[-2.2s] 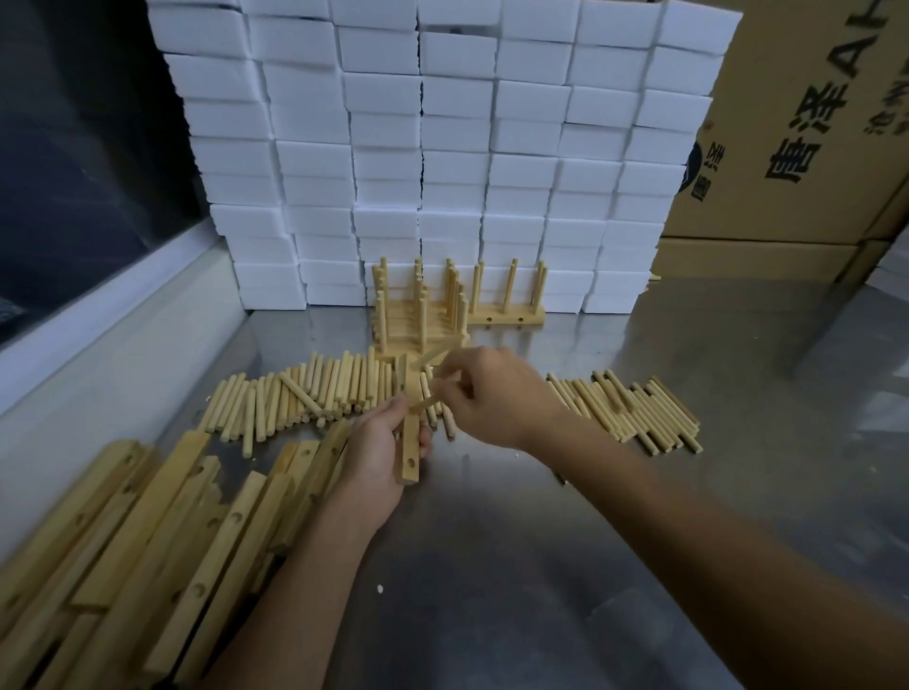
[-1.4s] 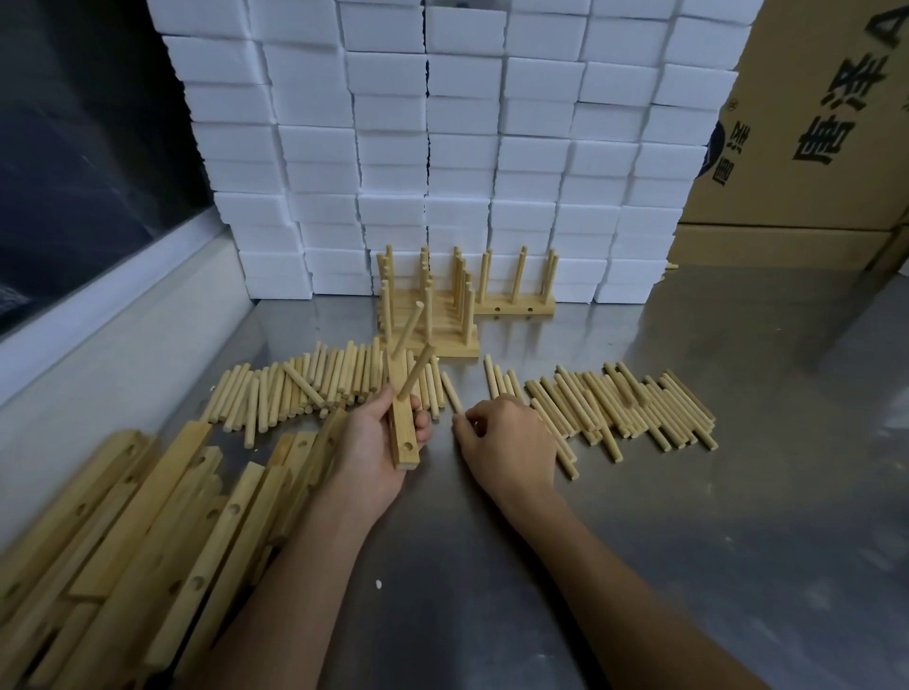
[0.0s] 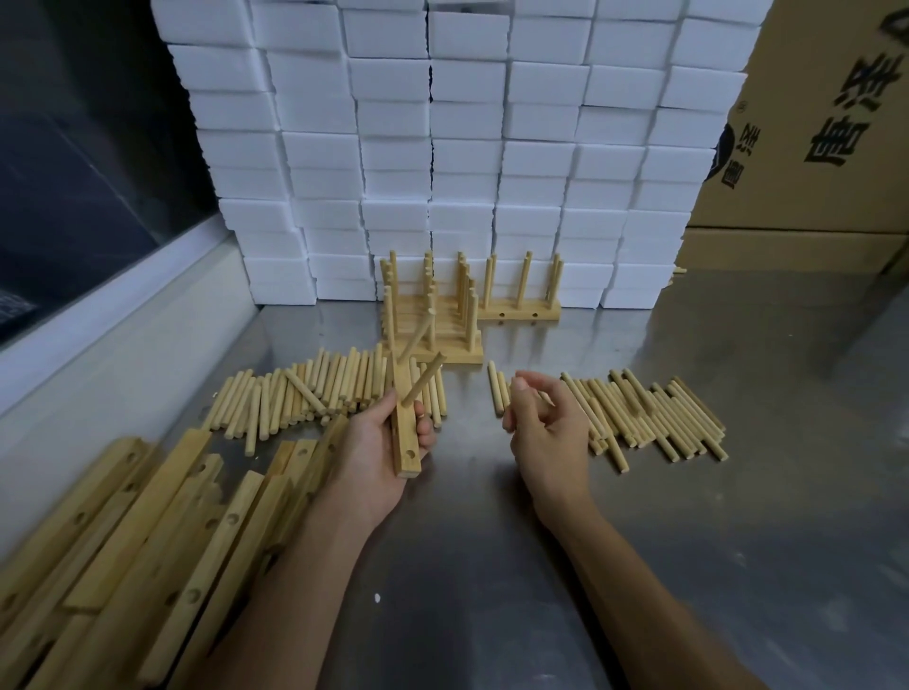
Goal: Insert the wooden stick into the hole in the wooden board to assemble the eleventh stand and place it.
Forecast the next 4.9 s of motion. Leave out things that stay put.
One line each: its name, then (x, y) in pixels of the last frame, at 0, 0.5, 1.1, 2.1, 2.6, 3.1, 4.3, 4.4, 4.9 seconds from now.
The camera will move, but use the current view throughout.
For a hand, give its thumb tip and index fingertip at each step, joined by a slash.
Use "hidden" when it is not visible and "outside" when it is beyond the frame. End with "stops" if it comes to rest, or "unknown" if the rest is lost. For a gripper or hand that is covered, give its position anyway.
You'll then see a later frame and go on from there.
wooden board with holes: (405, 418) (407, 417) (406, 418) (403, 421) (403, 420) (403, 420) (466, 374) (502, 360) (538, 345)
round wooden stick: (423, 378) (425, 379) (424, 378) (419, 382) (419, 383) (419, 383) (488, 330) (525, 319) (546, 313)
round wooden stick: (523, 387) (506, 402) (474, 403) (429, 429) (427, 430) (426, 430) (538, 350) (575, 340) (586, 318)
left hand: (400, 387)/(430, 393) (400, 386)/(429, 396) (402, 386)/(432, 392) (391, 391)/(418, 393) (393, 391)/(424, 392) (393, 391)/(421, 392) (421, 389)/(428, 382) (422, 388)/(429, 381) (414, 387)/(428, 385)
right hand: (516, 381)/(509, 380) (493, 412)/(502, 372) (487, 382)/(469, 400) (400, 427)/(429, 446) (398, 439)/(418, 452) (396, 442)/(417, 449) (514, 387)/(510, 382) (548, 375)/(548, 368) (574, 348)/(575, 347)

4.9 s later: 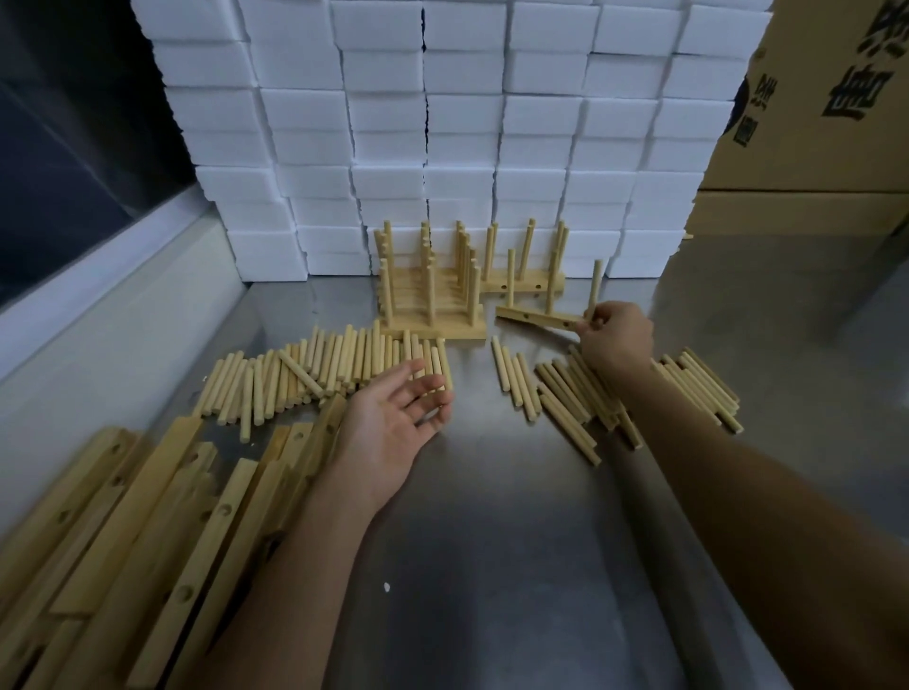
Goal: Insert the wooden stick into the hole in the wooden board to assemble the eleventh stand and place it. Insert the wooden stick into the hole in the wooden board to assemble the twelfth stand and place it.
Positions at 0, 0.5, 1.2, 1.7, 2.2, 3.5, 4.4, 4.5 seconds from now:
wooden board with holes: (544, 319) (519, 297) (527, 295) stops
round wooden stick: (552, 285) (526, 265) stops
round wooden stick: (595, 289) (565, 267) stops
wooden board with holes: hidden hidden (328, 432) (328, 432) (327, 498) (426, 421) (428, 406) (427, 403)
round wooden stick: (511, 377) (511, 377) hidden hidden hidden hidden (531, 379) (531, 380)
left hand: (417, 366)/(431, 363) (416, 367)/(432, 363) (421, 368)/(433, 363) (354, 365)/(342, 355) (366, 421)/(335, 406) (427, 363)/(445, 360) stops
right hand: (581, 321)/(582, 320) (564, 302)/(564, 300) (520, 335)/(521, 337) (523, 365)/(525, 369) (522, 366)/(524, 370) (518, 367)/(521, 370) (528, 385)/(535, 390) (530, 383)/(526, 385)

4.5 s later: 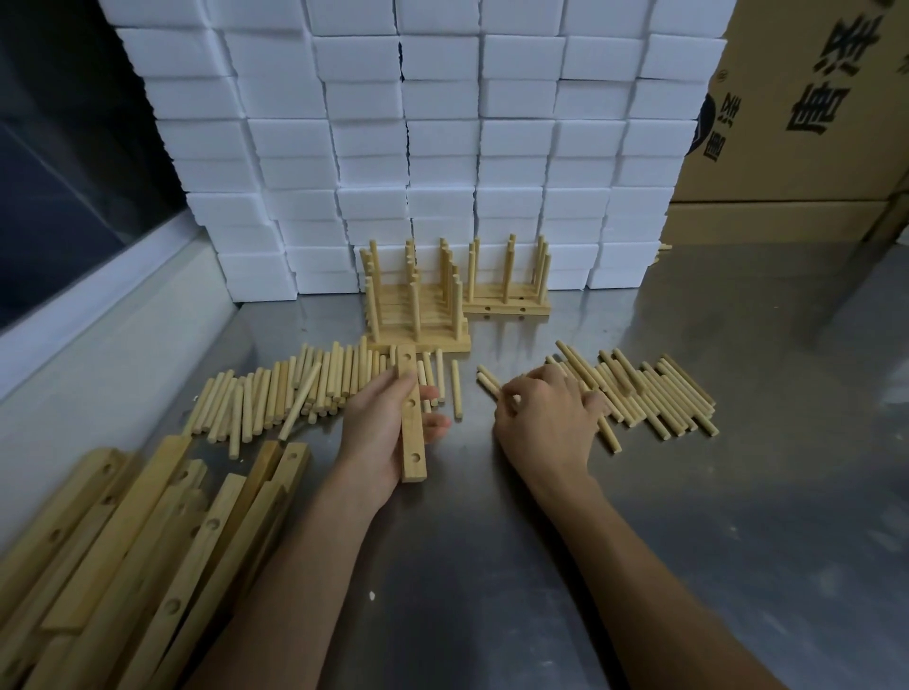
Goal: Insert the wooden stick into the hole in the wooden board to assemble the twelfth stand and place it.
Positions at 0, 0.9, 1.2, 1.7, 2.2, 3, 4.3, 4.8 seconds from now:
wooden board with holes: (411, 414) (414, 415) (415, 415) (415, 404) (427, 381) (424, 372) (398, 404) (392, 401)
round wooden stick: (513, 390) (510, 338) (520, 325) (470, 355) (472, 350) (469, 352) (402, 315) (386, 311)
round wooden stick: (491, 388) (491, 388) (491, 388) (491, 388) (491, 388) hidden (494, 388) (468, 389)
left hand: (415, 373)/(425, 368) (427, 376)/(437, 368) (432, 377)/(440, 370) (437, 372)/(447, 364) (440, 374)/(437, 345) (440, 371)/(439, 318) (387, 368)/(416, 363) (368, 361)/(408, 351)
right hand: (512, 392)/(509, 395) (479, 319)/(497, 367) (498, 294)/(502, 355) (462, 347)/(457, 343) (471, 343)/(466, 346) (479, 346)/(464, 363) (491, 394)/(502, 398) (485, 404)/(472, 389)

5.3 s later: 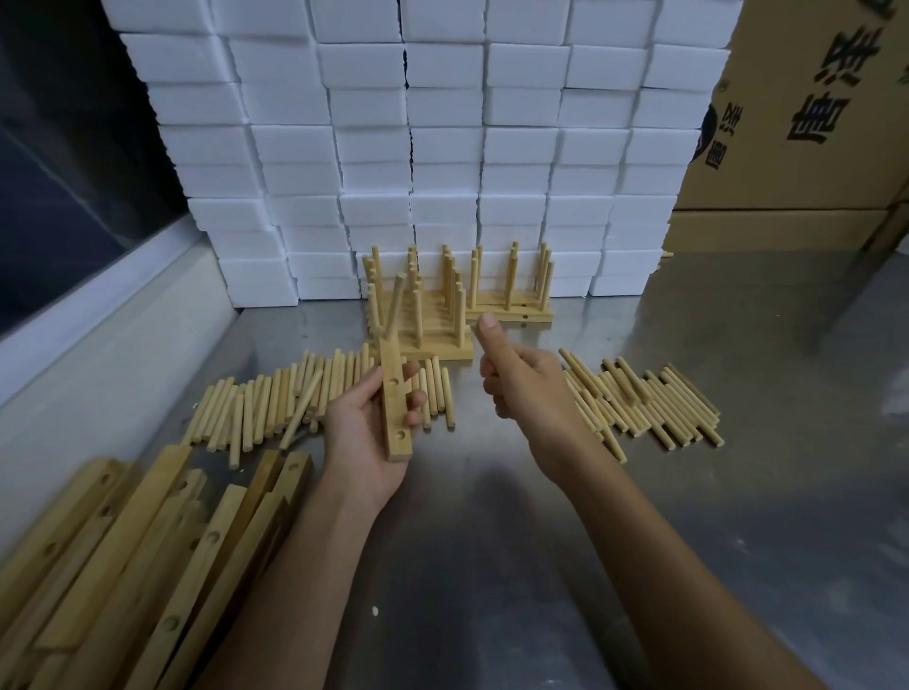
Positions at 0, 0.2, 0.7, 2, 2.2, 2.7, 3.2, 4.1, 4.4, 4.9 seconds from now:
wooden board with holes: (395, 394) (394, 392) (397, 391) (429, 394) (433, 396) (433, 396) (437, 373) (397, 399) stops
round wooden stick: (395, 306) (391, 305) (390, 309) (475, 323) (488, 337) (496, 356) (506, 342) (408, 318) stops
round wooden stick: (490, 341) (492, 341) (507, 343) (473, 388) (477, 391) (475, 400) (458, 387) (407, 360) stops
round wooden stick: (447, 398) (447, 398) (447, 398) (447, 398) (447, 398) (447, 398) (447, 398) (447, 398) (451, 396) (476, 398)
left hand: (388, 369)/(413, 359) (384, 367)/(411, 357) (403, 378)/(415, 360) (446, 410)/(463, 367) (447, 419)/(460, 366) (444, 427)/(457, 379) (438, 401)/(444, 341) (394, 380)/(420, 376) stops
right hand: (481, 313)/(484, 376) (484, 308)/(482, 374) (503, 325)/(489, 342) (447, 384)/(447, 379) (449, 386)/(449, 383) (446, 389)/(450, 403) (455, 370)/(452, 406) (474, 393)/(477, 391) (429, 430)/(443, 399) (488, 422)/(489, 421)

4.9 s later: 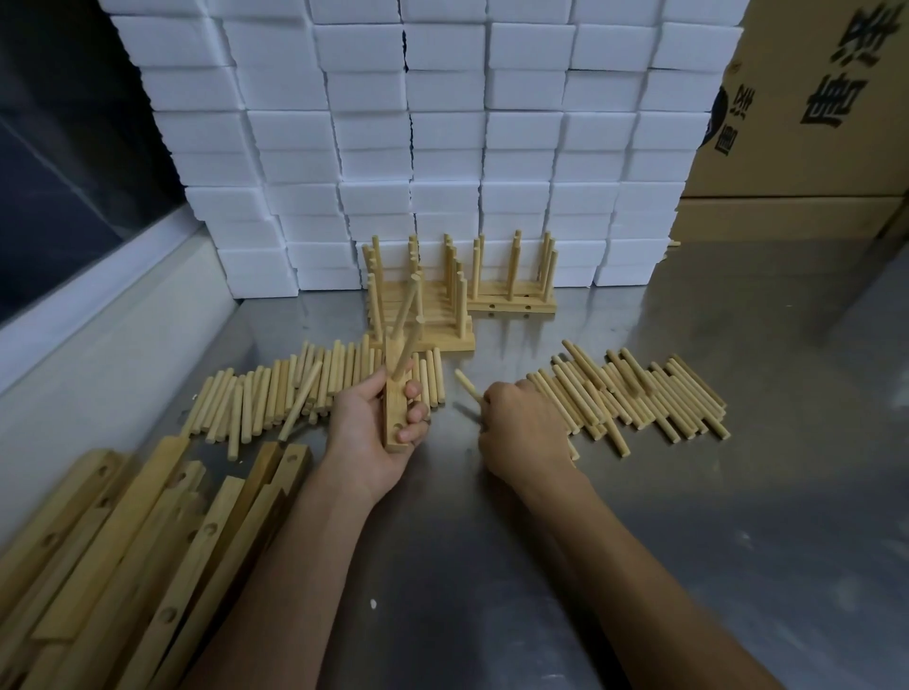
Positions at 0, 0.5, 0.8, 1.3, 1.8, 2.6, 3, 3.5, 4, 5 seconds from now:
wooden board with holes: (396, 393) (395, 393) (391, 393) (391, 394) (393, 400) (403, 403) (416, 401) (414, 401) (406, 404) (515, 353)
round wooden stick: (406, 307) (405, 305) (401, 306) (400, 311) (403, 313) (442, 335) (459, 340) (446, 331) (387, 319) (493, 299)
round wooden stick: (408, 349) (408, 350) (405, 349) (404, 355) (407, 358) (443, 377) (468, 374) (439, 359) (410, 344) (542, 313)
round wooden stick: (473, 390) (492, 356) (492, 367) (446, 389) (412, 466) hidden hidden hidden (429, 414) (589, 339)
left hand: (390, 368)/(422, 364) (389, 367)/(421, 365) (388, 369)/(417, 366) (389, 370)/(415, 367) (391, 367)/(419, 361) (406, 373)/(426, 375) (417, 374)/(435, 364) (416, 379)/(435, 370) (400, 372)/(435, 363) (387, 383)/(390, 369)
right hand: (489, 415)/(490, 413) (455, 372)/(463, 367) (452, 363)/(461, 360) (446, 344)/(455, 399) (409, 429)/(403, 427) (408, 425)/(426, 450) (425, 423)/(439, 426) (426, 422)/(428, 422) (426, 377)/(431, 379) (559, 349)/(563, 361)

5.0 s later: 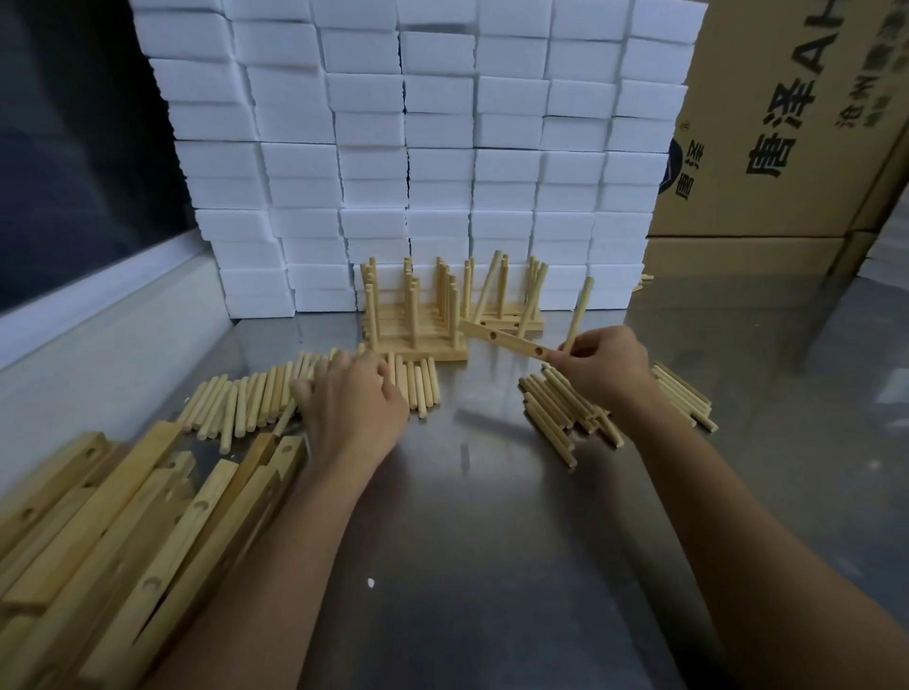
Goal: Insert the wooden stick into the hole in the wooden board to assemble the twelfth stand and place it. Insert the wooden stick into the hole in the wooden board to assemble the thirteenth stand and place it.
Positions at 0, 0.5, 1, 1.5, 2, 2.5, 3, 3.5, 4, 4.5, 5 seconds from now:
round wooden stick: (487, 286) (485, 297) (468, 292) stops
round wooden stick: (533, 300) (517, 294) (502, 293) stops
round wooden stick: (578, 314) (554, 291) (536, 295) (543, 297) stops
wooden board with holes: (281, 477) (281, 477) (281, 477) (281, 477) (281, 477) (316, 513) (420, 419) (421, 417) (423, 411) (422, 404) (423, 402)
left hand: (384, 379)/(387, 367) (397, 394)/(385, 388) (401, 392)/(382, 383) (400, 391)/(387, 386) (356, 374)/(354, 379) (368, 459)/(342, 431) (449, 366)/(442, 354) (435, 370)/(445, 368) (424, 380)/(438, 374) (421, 364)/(437, 367) (428, 379)/(444, 373)
right hand: (549, 346)/(554, 358) (548, 331)/(559, 330) (544, 332)/(544, 327) (536, 309)/(536, 316) (481, 384)/(480, 388) (480, 386)/(479, 388) (480, 384)/(481, 387) (482, 387)/(482, 391) (516, 403)/(524, 407) (503, 397)/(521, 397) (510, 415)/(532, 419)

